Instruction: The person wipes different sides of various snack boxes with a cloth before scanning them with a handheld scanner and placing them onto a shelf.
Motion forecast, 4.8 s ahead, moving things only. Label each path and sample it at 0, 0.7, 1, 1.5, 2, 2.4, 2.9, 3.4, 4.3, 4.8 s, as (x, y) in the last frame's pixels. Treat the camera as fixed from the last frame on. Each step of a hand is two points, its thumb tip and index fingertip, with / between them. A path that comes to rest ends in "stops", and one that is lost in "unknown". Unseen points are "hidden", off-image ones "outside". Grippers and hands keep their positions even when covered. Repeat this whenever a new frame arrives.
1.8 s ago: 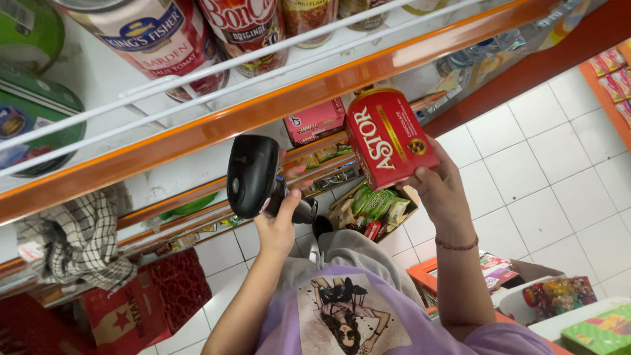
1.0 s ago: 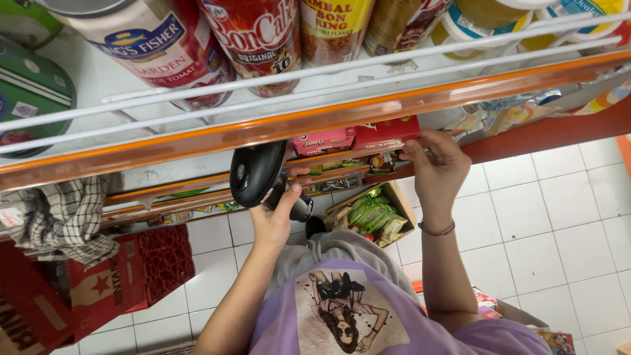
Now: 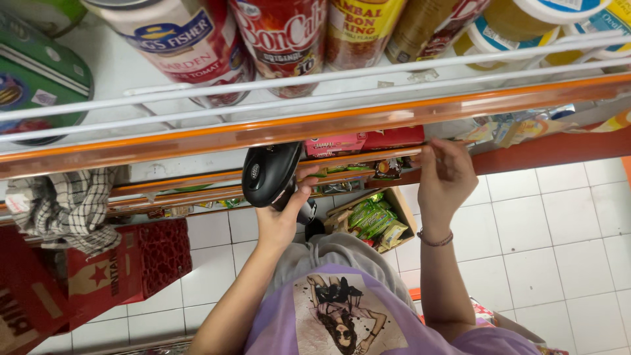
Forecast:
black handheld barcode scanner: (273, 177) (178, 281) outside outside outside outside outside outside outside outside
left hand: (307, 190)/(299, 165) (223, 267)/(210, 265) (144, 352)/(130, 353) outside outside outside outside outside outside outside
right hand: (425, 148)/(431, 139) (249, 243)/(240, 233) (168, 309)/(157, 307) outside outside outside outside outside outside outside

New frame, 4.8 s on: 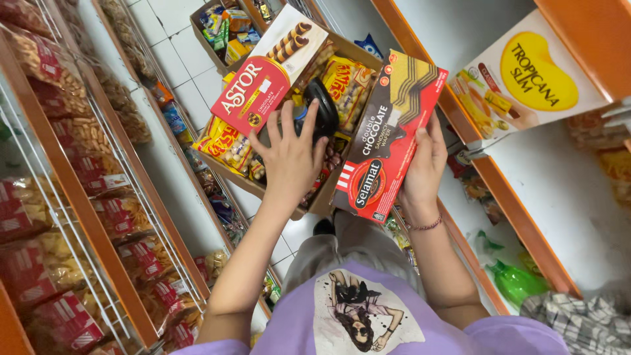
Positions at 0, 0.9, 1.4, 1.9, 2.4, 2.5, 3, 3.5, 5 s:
Selamat chocolate wafer box: (388, 136) (473, 254) outside outside outside outside outside outside outside
left hand: (323, 142)/(314, 103) (421, 307)/(425, 221) outside/(630, 353) outside outside outside outside outside outside
right hand: (421, 128)/(422, 101) (509, 242)/(504, 213) outside outside outside outside outside outside outside

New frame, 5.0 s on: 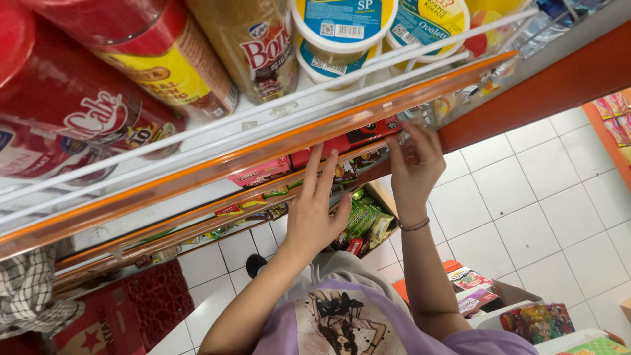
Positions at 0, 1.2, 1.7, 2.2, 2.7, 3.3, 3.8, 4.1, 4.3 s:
red and white Astor wafer box: hidden outside outside outside outside outside outside outside (293, 333)
left hand: (347, 196)/(331, 150) outside outside outside outside outside outside outside outside
right hand: (388, 140)/(401, 123) (169, 339)/(156, 339) outside outside outside outside outside outside outside/(280, 328)

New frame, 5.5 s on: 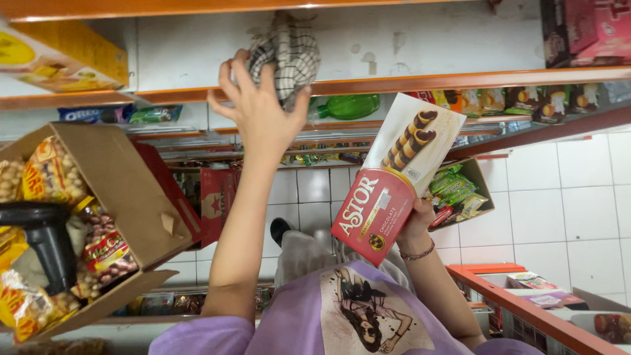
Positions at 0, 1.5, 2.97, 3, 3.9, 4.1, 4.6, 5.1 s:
red and white Astor wafer box: (397, 177) (232, 214) (168, 247) (167, 252) (269, 204) (268, 224) (390, 179) (495, 127)
olive green cloth: (32, 264) (131, 249) (142, 273) (142, 280) (256, 206) (236, 121) (382, 156) (431, 209)
black and white checked cloth: (284, 61) (270, 67) stops
left hand: (303, 94)/(273, 72) (113, 271)/(90, 254) (113, 311)/(79, 291) (118, 320)/(81, 296) (234, 238)/(231, 208) (231, 170)/(216, 131) (367, 184)/(388, 140) (410, 228)/(445, 214)
right hand: (418, 201)/(392, 169) (266, 223)/(245, 202) (194, 224)/(178, 219) (188, 225)/(175, 219) (314, 213)/(288, 175) (312, 224)/(275, 186) (425, 178)/(390, 153) (533, 147)/(475, 106)

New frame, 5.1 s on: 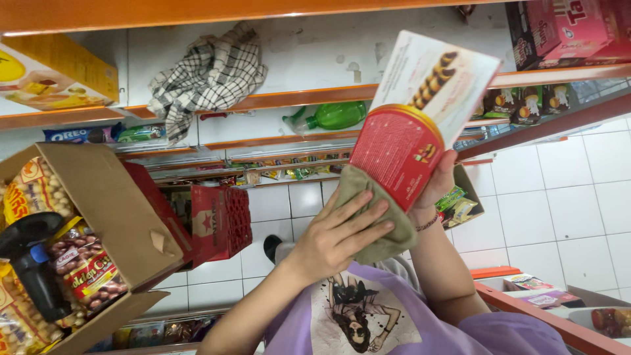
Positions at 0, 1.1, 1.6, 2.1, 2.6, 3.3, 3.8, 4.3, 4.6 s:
red and white Astor wafer box: (418, 133) (357, 183) (405, 134) (382, 131) (393, 156) (374, 166) (363, 159) (404, 133) (436, 122)
olive green cloth: (377, 217) (326, 121) (354, 208) (348, 221) (295, 161) (350, 165) (310, 160) (350, 183) (327, 210)
left hand: (355, 238)/(382, 221) (331, 156)/(335, 107) (342, 248)/(358, 216) (370, 242)/(361, 225) (305, 178)/(291, 147) (349, 194)/(357, 153) (322, 189)/(309, 153) (341, 208)/(370, 181) (319, 229)/(332, 205)
right hand: (457, 150)/(405, 113) (370, 175)/(371, 145) (427, 148)/(426, 118) (449, 161)/(384, 133) (446, 162)/(367, 150) (392, 160)/(376, 135) (388, 158)/(390, 125) (434, 134)/(426, 107) (479, 138)/(459, 110)

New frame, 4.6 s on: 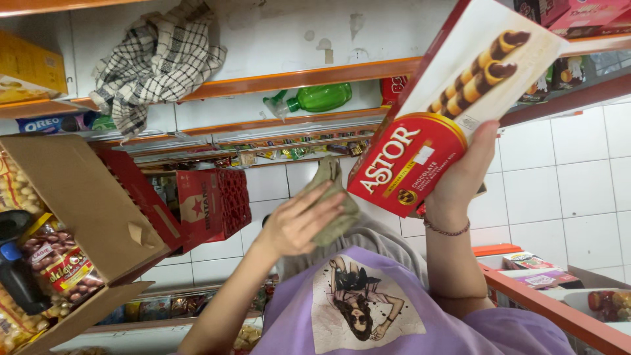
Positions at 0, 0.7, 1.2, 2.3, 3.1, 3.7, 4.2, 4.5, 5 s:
red and white Astor wafer box: (449, 106) (389, 136) (351, 141) (301, 130) (434, 131) (408, 132) (370, 182) (381, 146) (355, 189)
olive green cloth: (332, 202) (299, 76) (258, 88) stops
black and white checked cloth: (158, 65) (158, 65) (178, 66) (251, 93) (292, 188) (347, 211) (324, 103) (362, 233) (245, 121)
left hand: (324, 221)/(337, 195) (318, 127)/(325, 66) (217, 90)/(185, 43) (315, 145)/(318, 106) (300, 205)/(299, 189) (383, 257)/(393, 239) (377, 120)/(368, 79) (376, 261)/(387, 259) (298, 137)/(268, 81)
right hand: (495, 123)/(473, 93) (432, 132)/(409, 115) (387, 130)/(367, 115) (332, 144)/(343, 113) (474, 159)/(453, 119) (455, 150)/(403, 128) (409, 187)/(371, 169) (423, 168)/(381, 151) (392, 176)/(326, 170)

